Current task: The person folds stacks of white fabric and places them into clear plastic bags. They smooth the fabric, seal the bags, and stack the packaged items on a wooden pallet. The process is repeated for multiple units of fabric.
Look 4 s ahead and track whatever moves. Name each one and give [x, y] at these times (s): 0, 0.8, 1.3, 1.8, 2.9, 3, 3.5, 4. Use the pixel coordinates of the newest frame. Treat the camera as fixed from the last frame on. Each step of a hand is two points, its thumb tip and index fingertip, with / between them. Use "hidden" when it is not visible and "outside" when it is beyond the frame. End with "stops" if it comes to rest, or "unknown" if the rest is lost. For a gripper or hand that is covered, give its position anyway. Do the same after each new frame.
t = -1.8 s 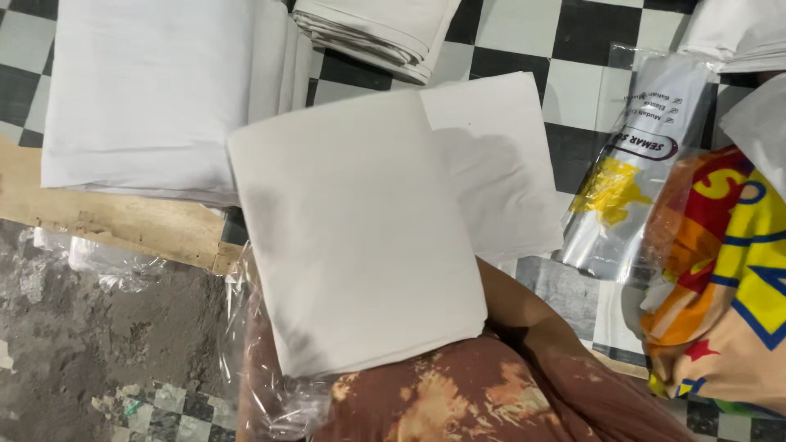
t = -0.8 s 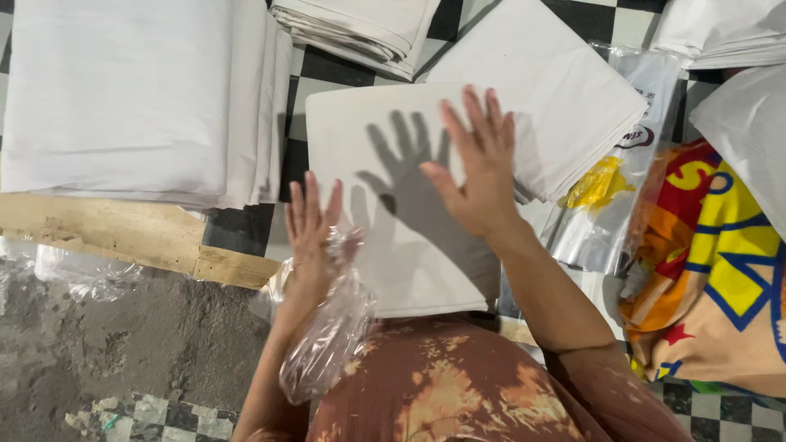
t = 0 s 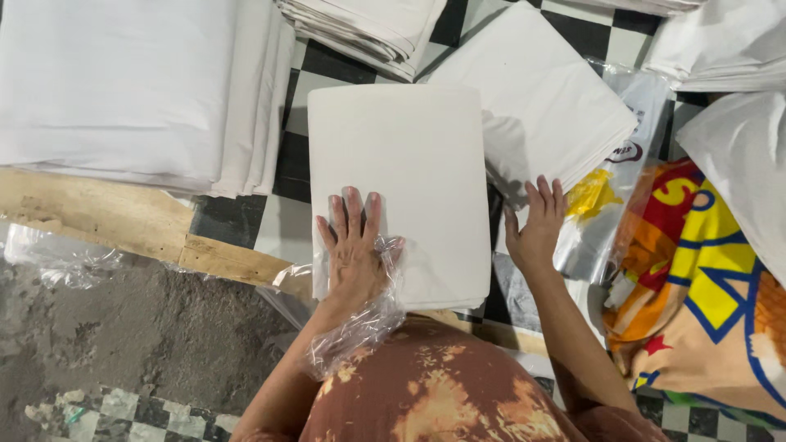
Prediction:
thick folded white fabric stack: [362, 29] [362, 29] outside outside [429, 226] [419, 217] [418, 211] [426, 217]
clear plastic bag: [356, 313] [352, 306] [346, 282] [330, 275] [346, 325] [332, 305] [333, 307] [348, 299]
left hand: [398, 242]/[371, 195] [380, 225]/[355, 184] [373, 223]/[346, 176] [305, 183]/[327, 156] [374, 215]/[370, 209] [353, 214]/[345, 203] stops
right hand: [508, 210]/[526, 181] outside/[462, 6] outside outside [528, 211]/[526, 230] [524, 207]/[515, 211] [482, 203]/[519, 178] [346, 172]/[356, 118]

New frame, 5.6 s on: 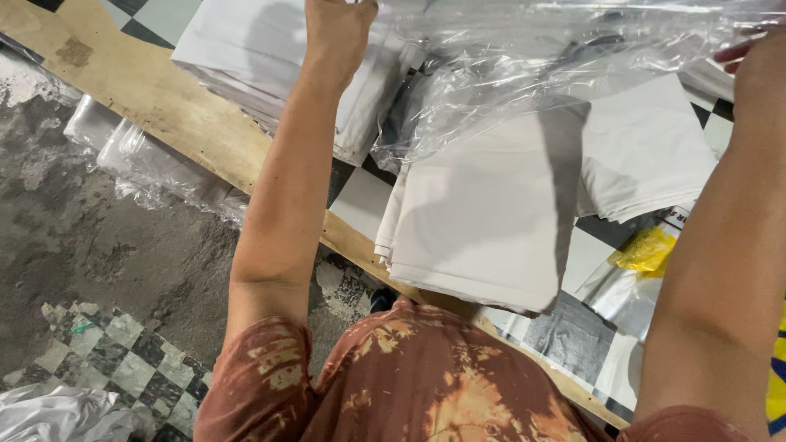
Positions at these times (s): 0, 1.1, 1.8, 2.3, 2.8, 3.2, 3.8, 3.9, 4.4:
clear plastic bag: [528, 61] [503, 74] [479, 50] [491, 76] [520, 98] [521, 103] [516, 109] [515, 113] [522, 119]
left hand: [361, 20]/outside [428, 9]/outside [415, 118]/[420, 121] [423, 128]/[434, 130] [416, 118]/[413, 111] [418, 147]/[409, 132] [396, 249]/[391, 240] [396, 261]/[391, 250] [409, 168]/[406, 165]
right hand: [728, 46]/[716, 36] [675, 71]/[659, 71] [533, 136]/[521, 131] [548, 170]/[537, 168] [567, 204]/[575, 204] [549, 212]/[559, 214] [547, 233]/[550, 237] [553, 234]/[552, 239] [580, 198]/[566, 195]

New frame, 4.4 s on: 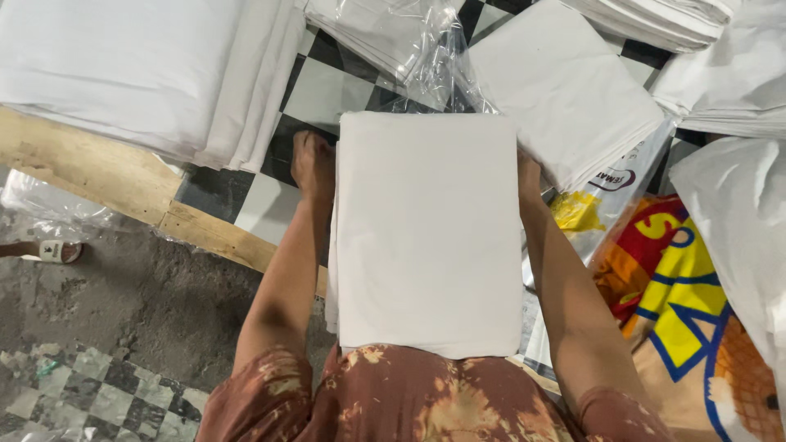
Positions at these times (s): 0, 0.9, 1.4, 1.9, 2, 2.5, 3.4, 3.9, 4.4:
thick folded white fabric stack: [427, 233] [427, 233] [427, 233] [440, 240] [442, 239] [443, 238] [440, 240] [438, 227] [447, 223]
clear plastic bag: [436, 74] [419, 65] [409, 81] [407, 82] [402, 86] [392, 97] [408, 88] [414, 108] [412, 98]
left hand: [328, 143]/[325, 141] [329, 154]/[333, 162] [320, 148]/[319, 156] [350, 120]/[341, 133] [357, 135]/[345, 147] [404, 156]/[396, 152] [507, 127]/[505, 122] [432, 168]/[412, 159] [366, 143]/[355, 129]
right hand: [511, 148]/[499, 147] [498, 135]/[501, 135] [518, 115]/[523, 106] [357, 181]/[362, 144] [362, 181]/[367, 147] [471, 160]/[506, 117] [510, 161]/[506, 144] [521, 185]/[527, 163] [486, 125]/[490, 93]

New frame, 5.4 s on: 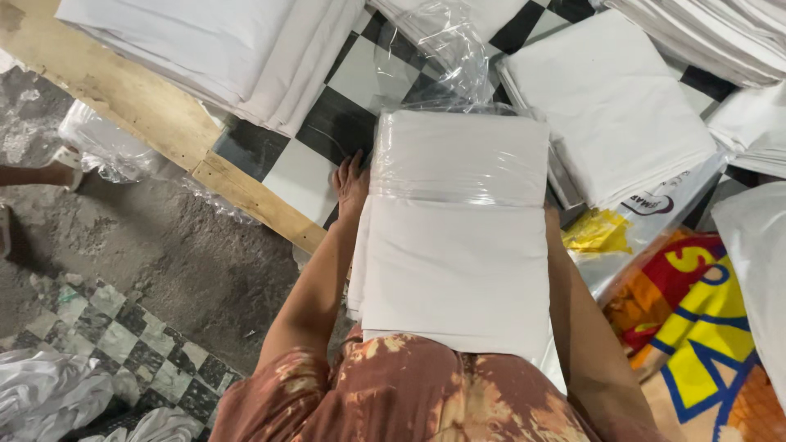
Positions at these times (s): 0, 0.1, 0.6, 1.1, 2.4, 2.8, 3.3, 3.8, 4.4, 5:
clear plastic bag: [452, 123] [455, 123] [455, 137] [463, 124] [460, 186] [473, 174] [465, 168] [462, 179] [459, 184] [469, 191]
left hand: [375, 180]/[370, 161] [384, 183]/[372, 164] [371, 240]/[378, 235] [453, 204]/[464, 152] [371, 219]/[367, 192] [389, 232]/[400, 230] [356, 192]/[354, 169] [394, 193]/[377, 158] [370, 152]/[389, 157] [403, 231]/[378, 181]
right hand: [530, 201]/[529, 193] [522, 209]/[516, 201] [516, 261]/[509, 252] [485, 203]/[493, 160] [525, 259]/[520, 253] [526, 285]/[518, 277] [570, 233]/[570, 219] [519, 220]/[542, 192] [547, 177]/[527, 173] [533, 245]/[513, 236]

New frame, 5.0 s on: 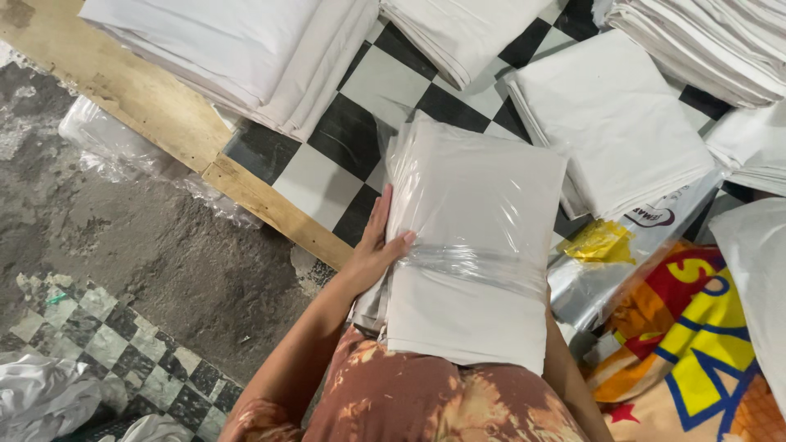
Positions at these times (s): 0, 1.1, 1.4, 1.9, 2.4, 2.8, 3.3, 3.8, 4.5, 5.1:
thick folded white fabric stack: [473, 243] [473, 219] [472, 220] [446, 231] [443, 245] [450, 178] [452, 165] [440, 203] [426, 257] [414, 168]
clear plastic bag: [476, 203] [474, 170] [472, 182] [447, 208] [444, 220] [449, 172] [450, 184] [442, 217] [433, 252] [425, 173]
left hand: [413, 238]/[389, 188] [494, 219]/[509, 169] [408, 209]/[406, 165] [335, 264]/[328, 227] [348, 287]/[355, 283] [358, 280]/[373, 271] [318, 263]/[324, 243] [344, 203]/[382, 201] [330, 293]/[339, 275] [357, 241]/[362, 228]
right hand: [536, 258]/[516, 249] [502, 225]/[516, 192] [542, 246]/[547, 223] [531, 282]/[527, 272] [510, 314]/[492, 310] [524, 287]/[509, 285] [584, 234]/[565, 223] [526, 222]/[514, 208] [518, 296]/[503, 295] [509, 255]/[497, 266]

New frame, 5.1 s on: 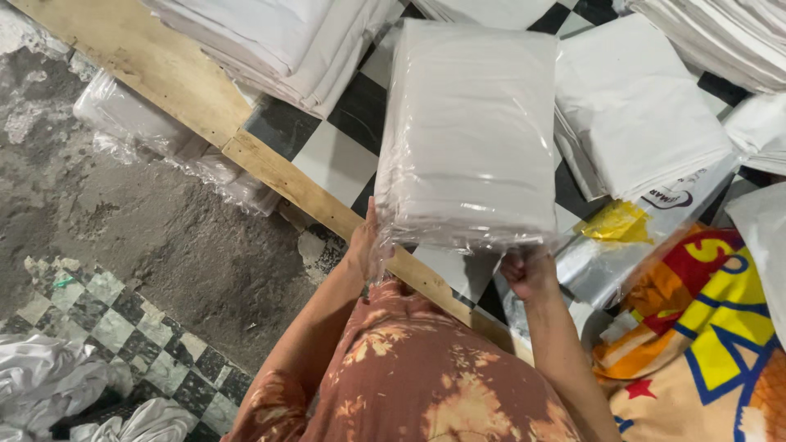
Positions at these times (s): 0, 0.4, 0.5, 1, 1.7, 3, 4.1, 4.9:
clear plastic bag: [467, 147] [493, 163] [479, 153] [479, 153] [454, 173] [453, 174] [453, 169] [461, 165]
left hand: [393, 216]/[394, 206] [373, 248]/[365, 234] [395, 209]/[383, 185] [452, 212]/[452, 172] [439, 211]/[440, 177] [505, 209]/[486, 243] [459, 298]/[508, 268] [489, 264]/[480, 263]
right hand: [536, 241]/[524, 251] [581, 291]/[578, 291] [611, 248]/[614, 244] [501, 192]/[512, 165] [538, 269]/[523, 264] [485, 272]/[507, 278] [491, 279]/[484, 279] [503, 284]/[500, 275]

